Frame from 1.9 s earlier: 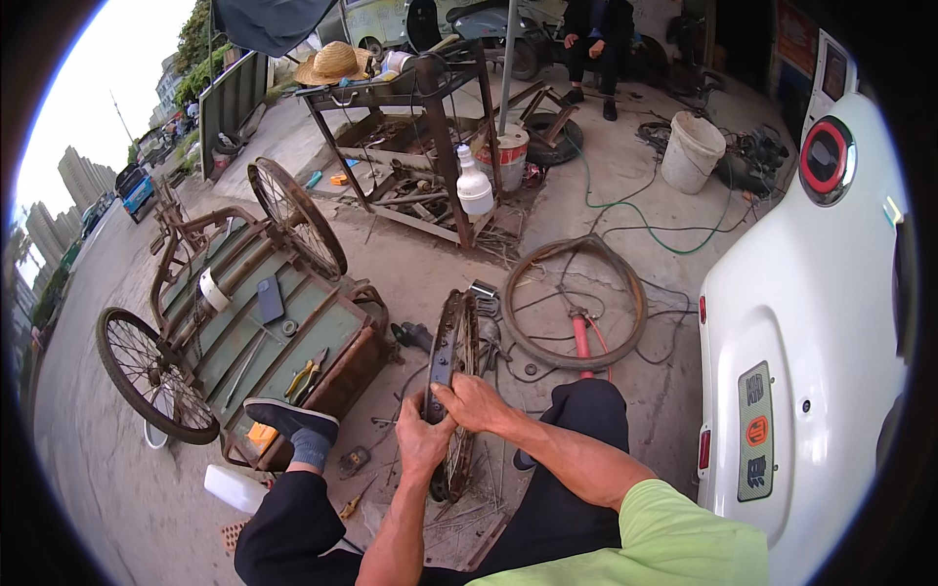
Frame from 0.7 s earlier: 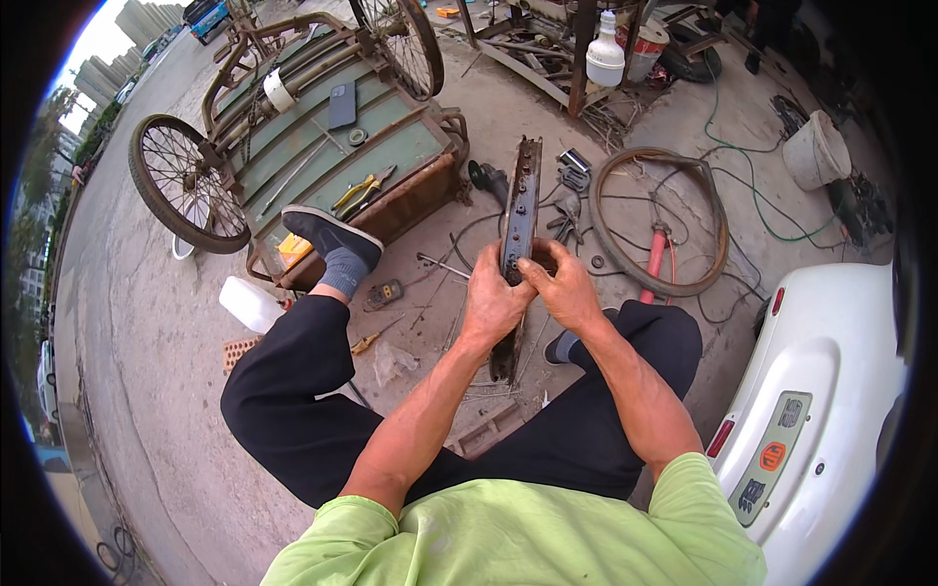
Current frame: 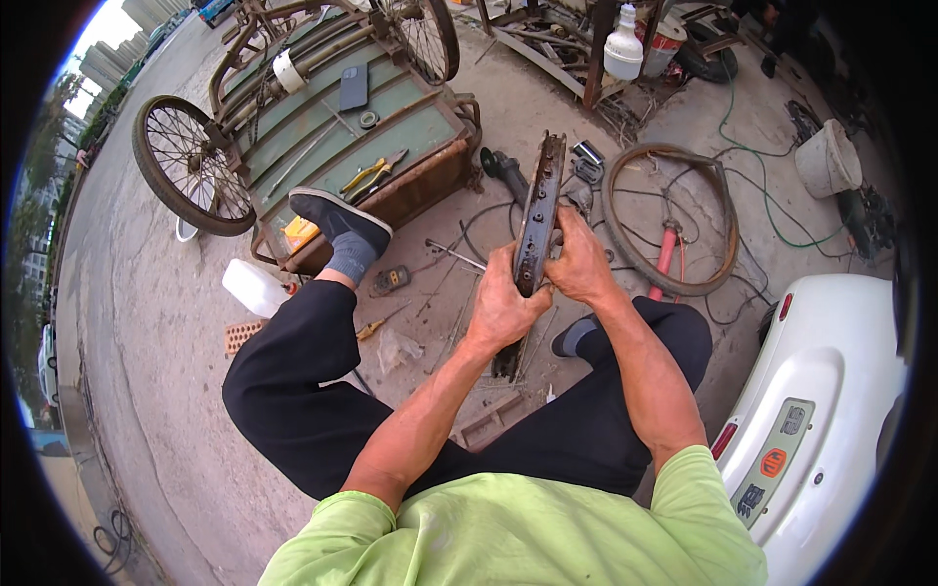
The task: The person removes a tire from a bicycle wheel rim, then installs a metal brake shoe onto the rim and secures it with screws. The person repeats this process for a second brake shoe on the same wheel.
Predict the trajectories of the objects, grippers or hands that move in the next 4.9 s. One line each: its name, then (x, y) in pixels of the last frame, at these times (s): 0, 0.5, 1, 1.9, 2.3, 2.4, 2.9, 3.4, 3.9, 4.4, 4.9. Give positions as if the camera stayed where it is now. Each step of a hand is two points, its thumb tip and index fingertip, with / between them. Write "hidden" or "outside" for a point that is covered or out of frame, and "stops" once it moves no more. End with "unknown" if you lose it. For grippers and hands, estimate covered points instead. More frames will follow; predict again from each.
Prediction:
rusty spoked wheel rim: (531, 252) (531, 253) (530, 255) (546, 250) (547, 250) (547, 249) (555, 249) (564, 239) (574, 238) stops
left hand: (541, 287)/(519, 247) (540, 294)/(518, 244) (539, 295)/(516, 240) (522, 219)/(512, 201) (431, 330)/(429, 332) (427, 349)/(425, 351) (436, 379)/(432, 381) (475, 359)/(473, 360) (477, 372)/(476, 369) (442, 386)/(443, 388) (433, 359)/(430, 359)
right hand: (532, 248)/(546, 212) (535, 246)/(545, 220) (530, 248)/(543, 223) (555, 206)/(565, 186) (564, 209)/(574, 194) (567, 207)/(575, 192) (586, 190)/(592, 169) (597, 170)/(602, 152) (607, 167)/(613, 153) stops

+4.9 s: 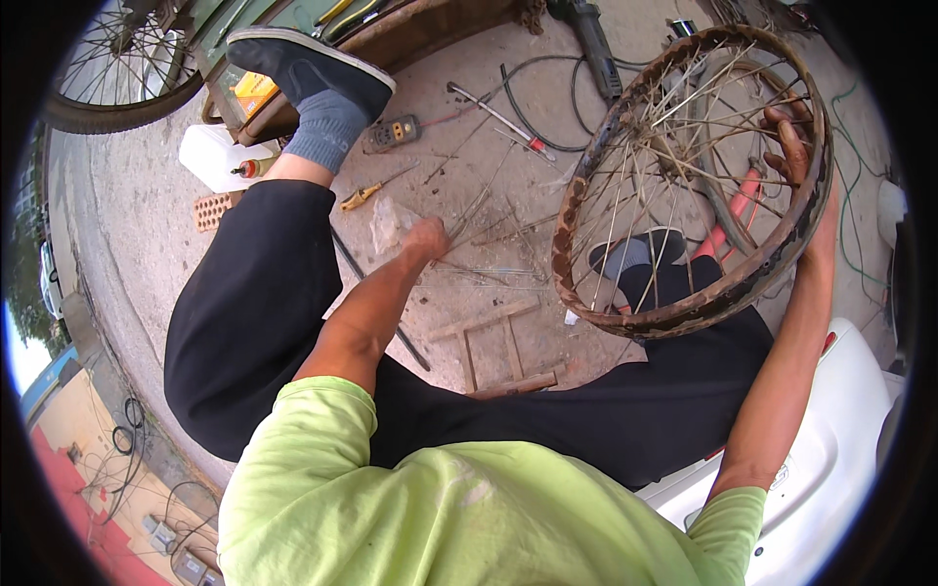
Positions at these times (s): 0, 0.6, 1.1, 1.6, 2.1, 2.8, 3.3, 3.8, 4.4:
rusty spoked wheel rim: (690, 179) (687, 172) (692, 174) (653, 200) (648, 214) (649, 204) (647, 214) (657, 214) (658, 217)
thin metal spoke: (456, 151) (471, 136) (476, 133) (517, 146) (723, 196) (725, 145) outside (547, 10) (582, 15)
left hand: (441, 233)/(437, 230) (470, 166)/(457, 166) (480, 166)/(472, 166) (487, 92)/(494, 79) (669, 138)/(678, 119) (703, 78)/(666, 47) unknown
right hand: (786, 125)/(786, 102) (772, 137)/(782, 107) (733, 144)/(745, 127) (700, 153)/(723, 144) (665, 168)/(652, 142) (651, 155)/(640, 144) (643, 185)/(635, 177) (663, 176)/(664, 174) (665, 190)/(666, 189)

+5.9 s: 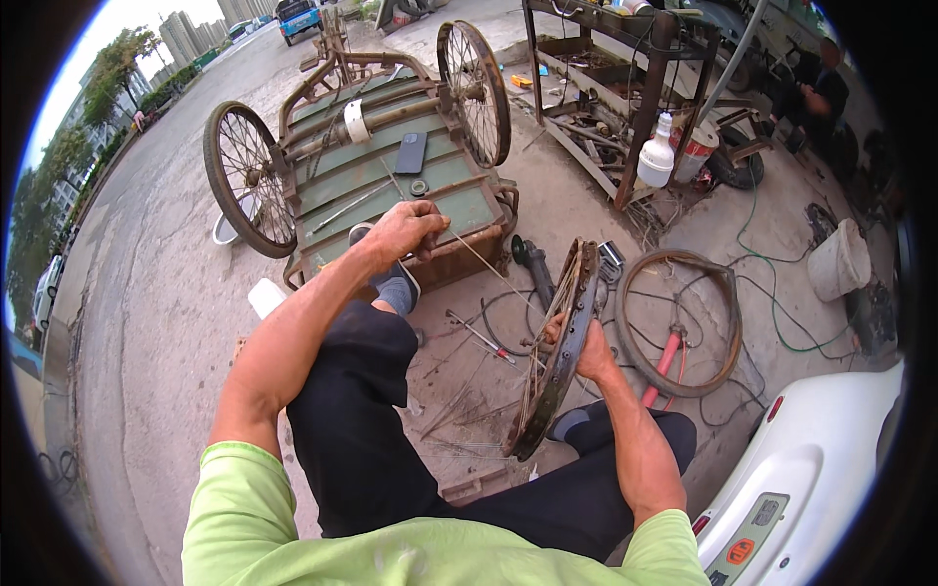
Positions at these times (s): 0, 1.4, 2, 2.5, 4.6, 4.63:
thin metal spoke: (481, 259) (480, 266) (482, 276) (485, 280) hidden hidden
left hand: (447, 217)/(442, 230) (443, 213)/(429, 232) (433, 223)/(429, 229) (429, 222)/(429, 226) (529, 321)/(534, 312) (528, 321)/(533, 312)
right hand: (550, 332)/(552, 333) (543, 329)/(545, 331) (538, 332)/(542, 333) (537, 332)/(542, 333) (524, 325)/(526, 320) (523, 324)/(526, 319)

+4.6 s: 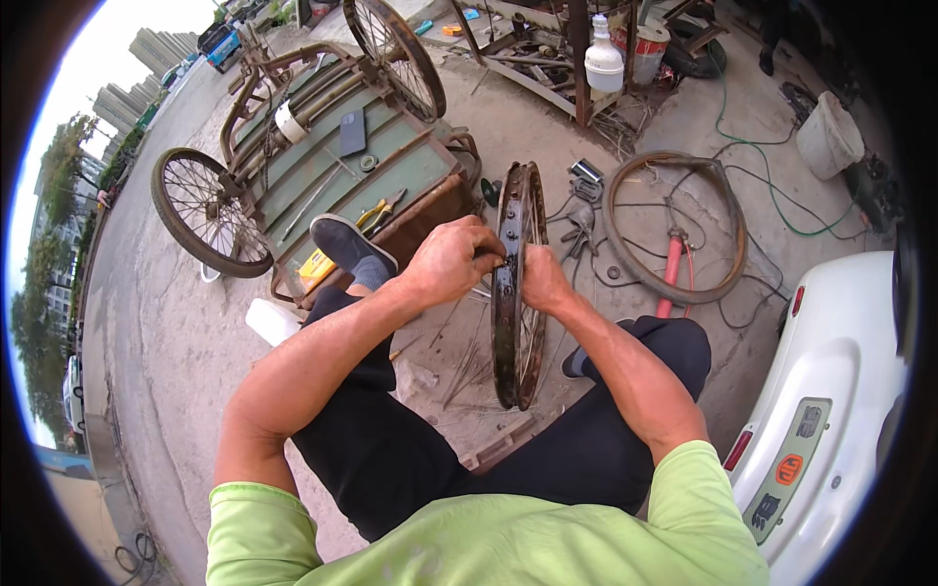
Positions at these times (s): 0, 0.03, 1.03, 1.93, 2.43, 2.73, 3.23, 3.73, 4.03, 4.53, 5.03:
left hand: (494, 264)/(497, 253) (493, 264)/(497, 253) (485, 260)/(486, 248) (482, 262)/(484, 252) (475, 267)/(474, 257) (483, 259)/(486, 249) (489, 238)/(489, 227) (492, 235)/(493, 226) (488, 235)/(489, 226) stops
right hand: (496, 268)/(499, 262) (495, 267)/(499, 261) (492, 259)/(500, 250) (502, 251)/(507, 196) (499, 250)/(502, 196) (499, 250)/(517, 193) (508, 232)/(530, 180) (506, 233)/(531, 179) (505, 233)/(530, 179) (515, 238)/(520, 190) (504, 231)/(514, 193)

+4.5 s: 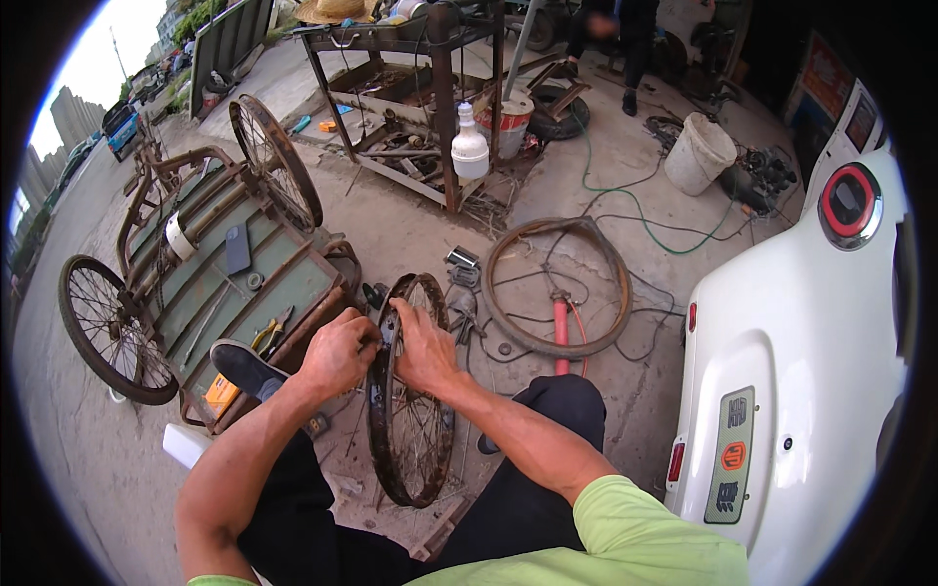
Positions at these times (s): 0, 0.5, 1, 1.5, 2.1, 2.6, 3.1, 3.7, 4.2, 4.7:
rusty spoked wheel rim: (410, 390) (399, 397) (400, 398) (402, 397) (403, 396) (411, 392) (414, 393) (409, 397) (403, 415) (403, 415)
left hand: (372, 349)/(374, 339) (376, 347)/(377, 333) (377, 346)/(379, 336) (381, 346)/(382, 336) (386, 349)/(385, 340) (382, 354)/(381, 343) (381, 356)/(378, 343) (385, 355)/(380, 348) (398, 352)/(397, 338) (399, 353)/(399, 342)
right hand: (402, 346)/(399, 300) (391, 342)/(395, 305) (384, 346)/(391, 301) (383, 344)/(394, 299) (390, 343)/(397, 298) stops

